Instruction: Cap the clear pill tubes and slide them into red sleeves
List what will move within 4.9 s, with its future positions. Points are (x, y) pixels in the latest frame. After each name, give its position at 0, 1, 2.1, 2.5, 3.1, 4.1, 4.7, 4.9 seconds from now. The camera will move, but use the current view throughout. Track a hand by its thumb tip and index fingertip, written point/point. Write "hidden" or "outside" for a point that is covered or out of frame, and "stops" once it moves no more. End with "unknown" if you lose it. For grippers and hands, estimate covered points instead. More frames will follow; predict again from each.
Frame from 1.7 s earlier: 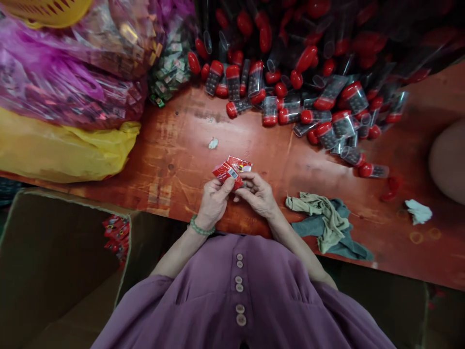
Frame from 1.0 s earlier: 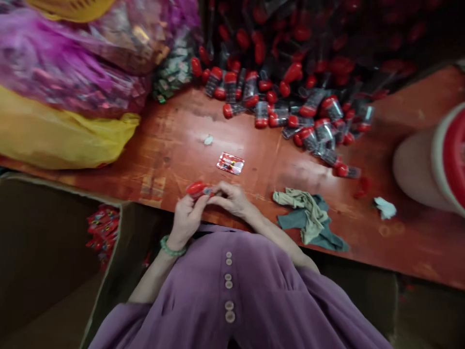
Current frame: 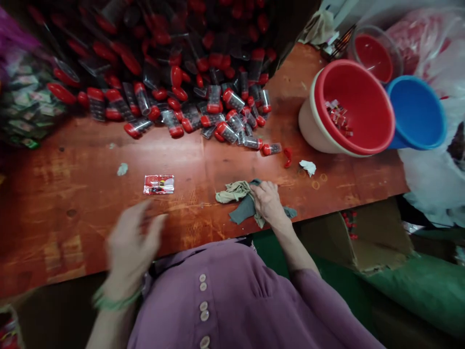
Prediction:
clear pill tube with red cap: (271, 149) (252, 161) (168, 183) (176, 183) (173, 204) (167, 207) (164, 201) (166, 201)
red printed sleeve: (159, 184) (159, 184) (155, 181) (152, 186) (159, 207) (153, 213) (147, 203) (147, 203)
right hand: (252, 190)/(249, 189) (249, 163)/(247, 157) (170, 186)/(168, 180) (174, 189)/(168, 181) (175, 210)/(165, 202) (165, 214)/(162, 211) (165, 203)/(164, 195) (163, 204)/(162, 195)

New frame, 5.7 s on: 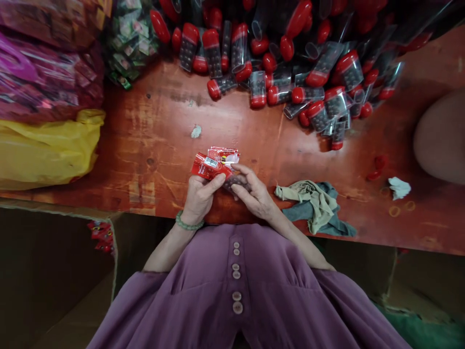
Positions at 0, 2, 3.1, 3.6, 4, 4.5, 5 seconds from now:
clear pill tube with red cap: (230, 178) (58, 261) hidden hidden hidden hidden hidden
clear pill tube with red cap: (338, 134) (338, 134) (303, 142) (267, 149) (265, 152) (240, 175) (238, 183)
red printed sleeve: (210, 169) (73, 251) hidden hidden hidden hidden hidden
red printed sleeve: hidden (219, 158) (226, 151) (228, 151) (223, 159) (227, 172) (224, 182)
left hand: (227, 174)/(228, 173) (96, 245)/(36, 233) (228, 163)/(233, 161) (230, 160)/(230, 164) (230, 170)/(230, 170) (231, 180)/(231, 179) (231, 184)/(232, 184)
right hand: (233, 186)/(228, 166) (233, 167)/(225, 160) (314, 148)/(308, 138) (266, 157)/(266, 146) (262, 160)/(256, 154) (251, 181)/(235, 172) (249, 186)/(233, 179)

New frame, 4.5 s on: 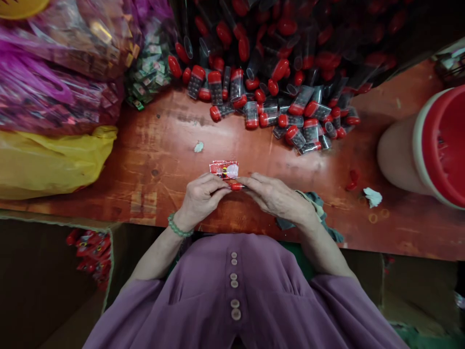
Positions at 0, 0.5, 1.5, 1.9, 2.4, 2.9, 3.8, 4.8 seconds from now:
clear pill tube with red cap: (239, 184) (236, 191) (234, 187) (236, 188) (237, 187) (241, 188) (242, 195) (245, 207)
red printed sleeve: (227, 181) (224, 191) (217, 183) (217, 185) (219, 181) (224, 182) (220, 204) (222, 225)
left hand: (231, 189)/(230, 188) (230, 193)/(231, 193) (223, 186)/(224, 189) (229, 187)/(227, 188) (231, 183)/(229, 184) (232, 180)/(231, 184) (236, 200)/(232, 203) (234, 213)/(234, 213)
right hand: (248, 190)/(234, 182) (246, 195)/(232, 189) (235, 189)/(225, 180) (236, 190)/(230, 179) (235, 189)/(231, 177) (239, 191)/(235, 179) (237, 200)/(228, 194) (239, 208)/(233, 199)

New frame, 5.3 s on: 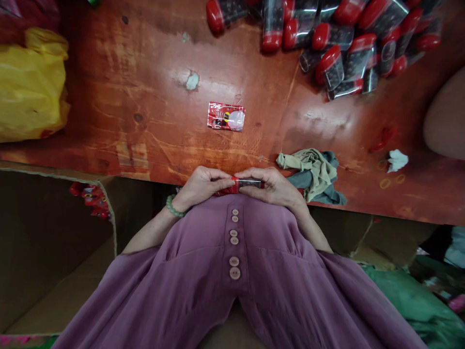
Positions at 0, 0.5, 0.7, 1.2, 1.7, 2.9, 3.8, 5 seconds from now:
clear pill tube with red cap: (247, 183) (248, 173) (247, 169) (244, 165) (240, 155) (221, 130) (229, 121) (236, 131)
red printed sleeve: (226, 188) (228, 173) (227, 169) (226, 164) (221, 151) (193, 112) (204, 101) (219, 116)
left hand: (236, 182)/(235, 185) (242, 179)/(242, 174) (240, 176)/(238, 173) (239, 171)/(237, 166) (237, 153)/(231, 142) (215, 120)/(217, 121) (222, 107)/(227, 109) (240, 133)/(232, 130)
right hand: (240, 190)/(231, 182) (244, 181)/(235, 172) (242, 177)/(236, 168) (241, 172)/(241, 167) (237, 164)/(234, 156) (222, 144)/(216, 126) (223, 130)/(229, 118) (233, 148)/(233, 128)

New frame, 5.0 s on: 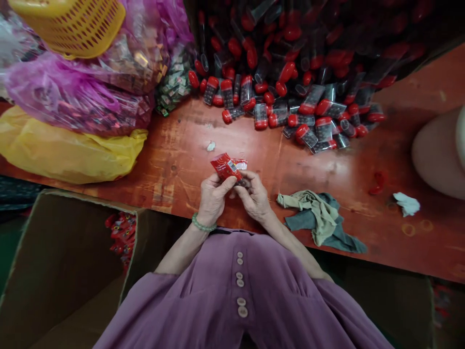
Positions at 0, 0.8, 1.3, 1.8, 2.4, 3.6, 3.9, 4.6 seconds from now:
clear pill tube with red cap: (306, 137) (306, 137) (306, 137) (306, 137) (306, 137) (268, 177) (274, 173) (256, 167)
red printed sleeve: (226, 167) (231, 178) hidden hidden hidden hidden hidden hidden
stack of red printed sleeves: (238, 164) (238, 164) (238, 164) (238, 164) (238, 164) (237, 165) (236, 168) (229, 167)
beige cloth rag: (315, 210) (315, 210) (315, 210) (301, 205) (319, 215) stops
left hand: (238, 176)/(235, 175) (237, 186)/(243, 187) unknown
right hand: (236, 187)/(236, 173) (235, 196)/(246, 192) (241, 206)/(243, 199) (311, 200)/(310, 205) (315, 197)/(315, 208) (264, 181)/(259, 175) (269, 177)/(265, 170) (248, 172)/(251, 166)

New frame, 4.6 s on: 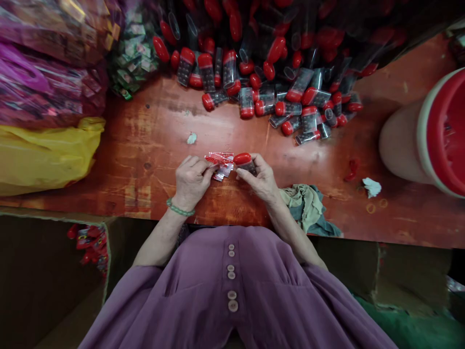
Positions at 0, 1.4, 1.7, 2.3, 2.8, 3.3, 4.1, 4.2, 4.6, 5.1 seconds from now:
clear pill tube with red cap: (245, 163) (241, 169) (241, 170) (237, 177) (240, 175) (236, 177) (233, 187) (233, 188) (232, 191) (230, 191)
red printed sleeve: (219, 160) (222, 186) (224, 187) (221, 180) (212, 177) (219, 184) (219, 189) (219, 190) (219, 192) (216, 194)
left hand: (216, 165)/(213, 169) (229, 189)/(228, 189) (230, 192)/(225, 191) (218, 177)/(219, 191) (210, 176)/(208, 189) (220, 187)/(221, 195) (222, 193)/(218, 194) (223, 193)/(219, 194) (225, 195)/(222, 195) (228, 198)/(227, 196)
right hand: (237, 169)/(239, 162) (226, 177)/(233, 170) (227, 179)/(234, 171) (225, 184)/(233, 177) (227, 182)/(234, 178) (224, 181)/(231, 176) (234, 195)/(224, 186) (234, 195)/(225, 187) (232, 196)/(223, 190) (226, 198)/(224, 195)

